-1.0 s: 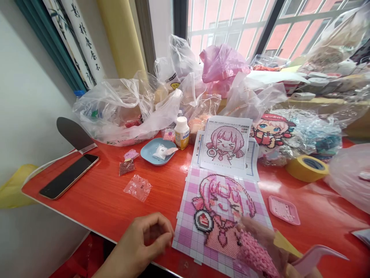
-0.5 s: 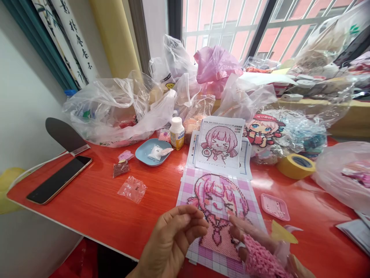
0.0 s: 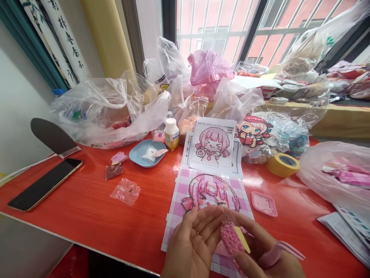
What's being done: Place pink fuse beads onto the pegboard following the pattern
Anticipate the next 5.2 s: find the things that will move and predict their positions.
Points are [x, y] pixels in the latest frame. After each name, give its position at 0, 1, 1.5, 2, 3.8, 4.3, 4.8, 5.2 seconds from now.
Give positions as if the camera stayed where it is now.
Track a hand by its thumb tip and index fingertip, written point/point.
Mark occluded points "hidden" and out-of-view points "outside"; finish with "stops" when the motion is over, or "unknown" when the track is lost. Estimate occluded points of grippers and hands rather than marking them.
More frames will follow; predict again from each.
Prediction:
small clear bag of pink beads with yellow label: [232, 237] [221, 239] [223, 240] [227, 232] [235, 232] [231, 230] [240, 226] [240, 230]
pink plastic tweezers: [277, 250] hidden hidden [249, 262] [267, 275] [276, 271] [285, 268] [289, 271]
left hand: [196, 207]/[214, 208] [202, 213]/[216, 211] [208, 208]/[220, 211] [204, 208]/[219, 209] [230, 222]/[235, 215] [224, 217]/[231, 218] [214, 209]/[224, 216] [214, 210]/[226, 215]

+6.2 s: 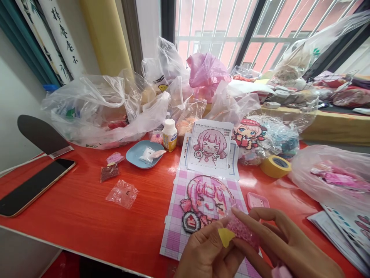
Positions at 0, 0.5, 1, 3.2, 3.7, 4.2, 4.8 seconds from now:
small clear bag of pink beads with yellow label: [240, 230] [237, 234] [239, 232] [244, 247] [244, 248] [243, 244] [244, 244]
left hand: [234, 229]/[238, 218] [234, 231]/[240, 219] [234, 229]/[245, 221] [258, 258]/[234, 248] [258, 262]/[236, 251] [257, 252]/[237, 248] [260, 252]/[243, 250]

